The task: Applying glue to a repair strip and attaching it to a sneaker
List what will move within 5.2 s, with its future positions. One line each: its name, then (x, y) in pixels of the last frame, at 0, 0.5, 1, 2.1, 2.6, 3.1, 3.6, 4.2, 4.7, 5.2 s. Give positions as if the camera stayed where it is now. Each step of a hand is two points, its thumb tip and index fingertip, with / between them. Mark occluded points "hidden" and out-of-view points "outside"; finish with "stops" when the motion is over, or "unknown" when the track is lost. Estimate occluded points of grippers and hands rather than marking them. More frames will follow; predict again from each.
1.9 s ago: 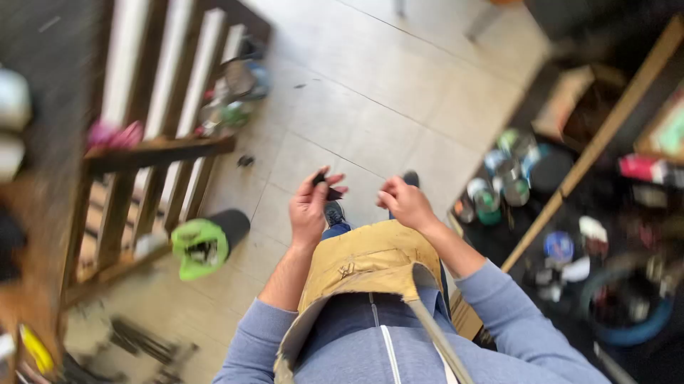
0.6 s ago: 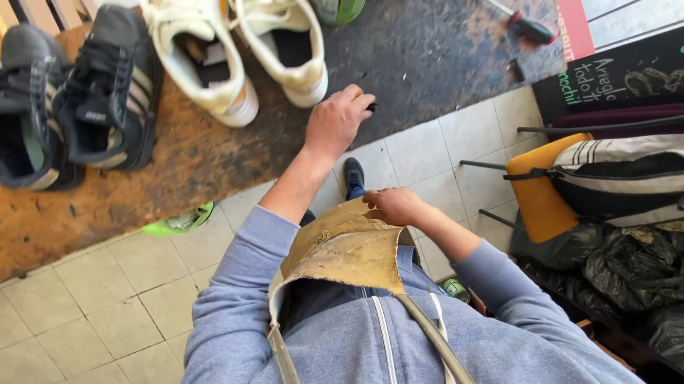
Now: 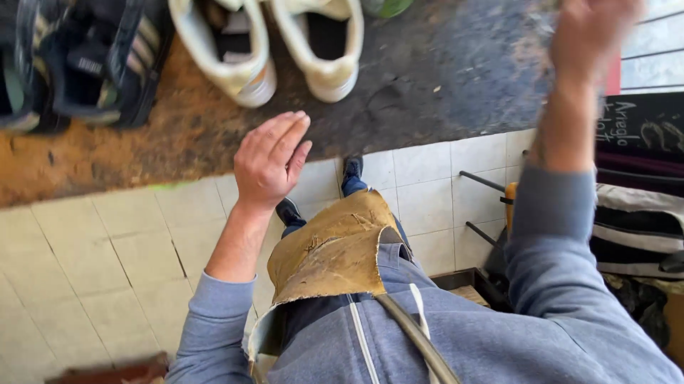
black and grey fabric scrap: hidden (249, 211) (234, 182) (227, 185) (232, 185) (231, 184) (238, 180) (241, 181) (247, 188) (255, 200)
thin dark-handled paintbrush: hidden hidden hidden hidden hidden (288, 124) (261, 175) (258, 177) (264, 184) (267, 178)
left hand: (307, 139)/(307, 120) (246, 239)/(245, 208) (230, 185)/(231, 179) (223, 191)/(222, 179) (224, 193)/(228, 179) (220, 187)/(226, 181) (227, 181)/(231, 181) (235, 188)/(237, 178) (239, 189)/(241, 182) (247, 194)/(253, 193)
right hand: outside/(583, 6) (268, 227)/(261, 216) (266, 170)/(267, 167) (281, 122)/(279, 120) (279, 122)/(280, 120) (296, 119)/(294, 121) (273, 172)/(271, 172) (272, 176)/(269, 174) (274, 183)/(272, 183) (274, 172)/(274, 172)

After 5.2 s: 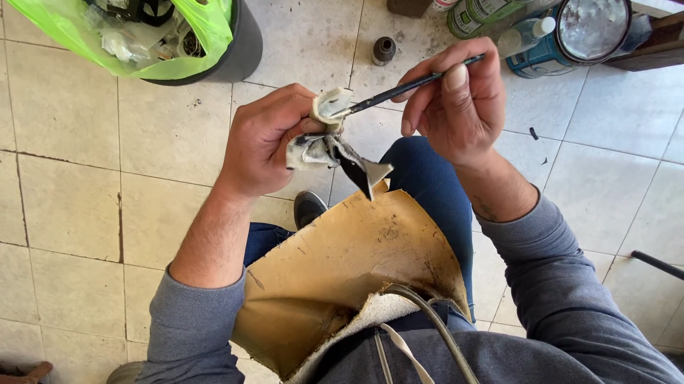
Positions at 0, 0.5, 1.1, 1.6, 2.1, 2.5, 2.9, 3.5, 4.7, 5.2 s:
black and grey fabric scrap: (333, 147) (338, 104) (347, 142) (348, 175) (364, 131) (368, 144) (371, 154) (365, 177) (367, 157) (367, 207)
thin dark-handled paintbrush: (408, 86) (405, 97) (405, 81) (384, 114) (432, 91) (442, 119) (430, 93) (416, 104) (458, 109) (396, 116)
left hand: (319, 116)/(336, 123) (314, 95)/(318, 88) (328, 119)/(334, 119) (340, 142)/(340, 160) (349, 110)/(358, 115) (350, 119)/(359, 112) (352, 127)/(363, 127) (358, 151)/(377, 147) (361, 136)/(367, 130) (380, 177)/(380, 189)
right hand: (456, 70)/(445, 74) (447, 104)/(431, 92) (455, 64)/(442, 68) (420, 89)/(408, 90) (423, 96)/(421, 86) (375, 122)/(379, 108) (378, 122)/(379, 116) (402, 135)/(389, 137) (389, 130)/(386, 123) (391, 153)/(378, 157)

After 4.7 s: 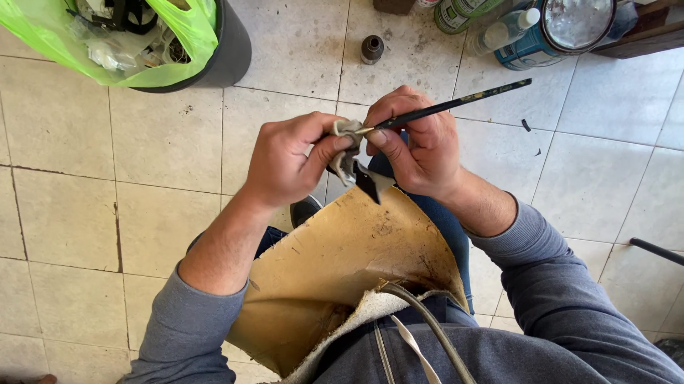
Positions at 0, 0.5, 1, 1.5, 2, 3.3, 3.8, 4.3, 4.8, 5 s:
black and grey fabric scrap: (354, 158) (354, 208) (356, 170) (356, 166) (356, 204) (324, 177) (352, 168) (353, 175) (357, 178) (359, 179)
thin dark-handled paintbrush: (440, 107) (379, 116) (446, 99) (443, 101) (389, 113) (414, 134) (471, 120) (449, 109) (446, 117) (445, 130)
left hand: (346, 137)/(352, 131) (366, 178)/(366, 190) (355, 154)/(370, 136) (355, 147)/(363, 134) (367, 166)/(370, 179) (347, 124)/(353, 138) (362, 141)/(379, 130) (359, 151)/(378, 141) (364, 159)/(371, 139) (369, 146)/(373, 140)
right hand: (373, 131)/(370, 123) (376, 154)/(364, 157) (411, 135)/(401, 131) (384, 132)/(382, 126) (384, 154)/(374, 156) (363, 170)/(359, 163) (419, 145)/(415, 134) (399, 132)/(398, 124) (390, 139)/(389, 131) (383, 146)/(384, 133)

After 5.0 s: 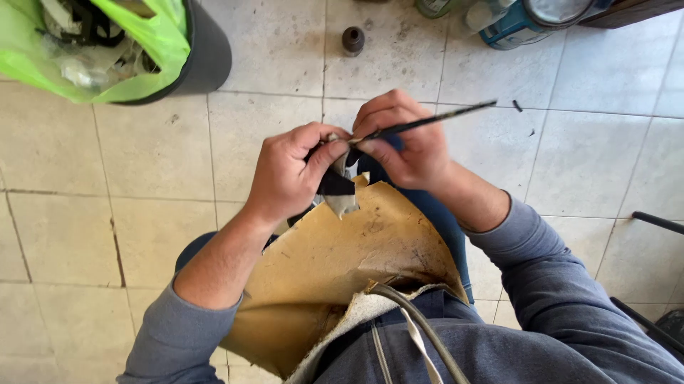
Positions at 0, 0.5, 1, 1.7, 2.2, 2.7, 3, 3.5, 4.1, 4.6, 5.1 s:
black and grey fabric scrap: (339, 179) (335, 210) (325, 205) (340, 201) (342, 203) (326, 197) (345, 219) (337, 208) (373, 135) (236, 214) hidden
thin dark-handled paintbrush: (419, 123) (395, 126) (464, 127) (438, 162) (439, 164) (435, 166) (421, 124) (406, 117) (397, 125) (408, 178) hidden
left hand: (345, 145)/(350, 138) (349, 190)/(346, 192) (343, 173)/(357, 165) (354, 176)/(352, 163) (353, 166)/(350, 166) (340, 159)/(331, 157) (366, 190)/(353, 181) (343, 172)/(339, 168) (299, 125)/(308, 141) (217, 239)/(199, 205) unknown
right hand: (358, 144)/(358, 131) (388, 174)/(370, 171) (436, 181)/(421, 173) (413, 187)/(398, 178) (404, 186)/(394, 173) (398, 178)/(390, 165) (387, 163)/(377, 159) (385, 156)/(374, 154) (368, 160)/(373, 159) (379, 206)/(386, 204) unknown

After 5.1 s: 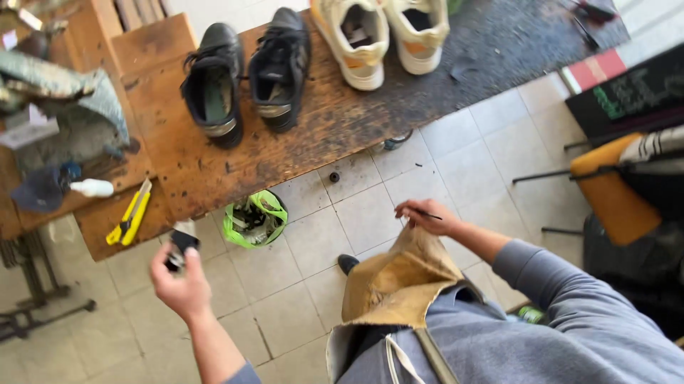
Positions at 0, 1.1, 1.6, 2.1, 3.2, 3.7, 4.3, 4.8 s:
black and grey fabric scrap: (181, 247) (228, 140) stops
thin dark-handled paintbrush: (421, 212) (607, 8) outside (678, 1) outside (621, 46) (629, 29) (615, 6)
red and black screwdriver: (586, 10) outside outside outside outside outside outside outside
green glue can: (454, 5) (454, 5) outside (524, 24) (544, 11) (540, 15) outside outside
left hand: (187, 253)/(167, 246) outside outside (557, 22)/outside (579, 4)/outside (560, 21)/outside (588, 1)/outside outside
right hand: (403, 212)/(396, 213) (593, 10)/outside outside outside outside (599, 47)/(594, 34) (606, 26)/(605, 16) outside

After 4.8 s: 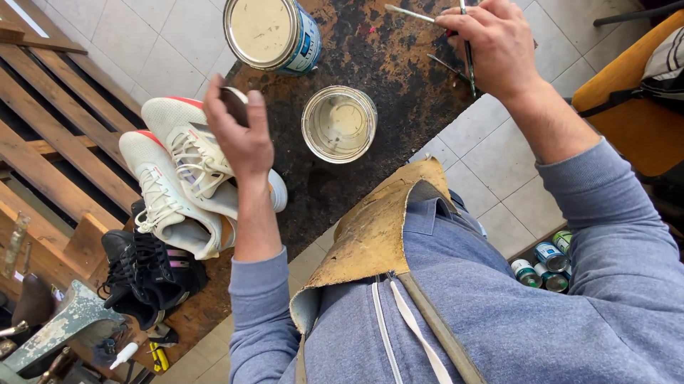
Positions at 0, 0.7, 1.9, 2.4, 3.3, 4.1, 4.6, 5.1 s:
thin dark-handled paintbrush: (468, 45) (509, 86) (454, 137) (438, 152) (429, 173) (502, 80) (454, 30) hidden
red and black screwdriver: (444, 23) (464, 69) (342, 160) (330, 163) (353, 177) (409, 87) (389, 52) (368, 76)
round metal can lid: (235, 107) (270, 118) stops
left hand: (253, 96)/(218, 78) (343, 179)/(286, 96) (369, 161)/(319, 104) (371, 162)/(319, 106) (371, 183)/(296, 108) (308, 238)/(301, 239) (262, 255)/(253, 247) (224, 257)/(206, 255)
right hand: (451, 30)/(438, 22) (486, 71)/(471, 57) (436, 129)/(413, 133) (427, 135)/(399, 143) (400, 174)/(393, 172) (471, 71)/(464, 65) (432, 33)/(423, 16) unknown

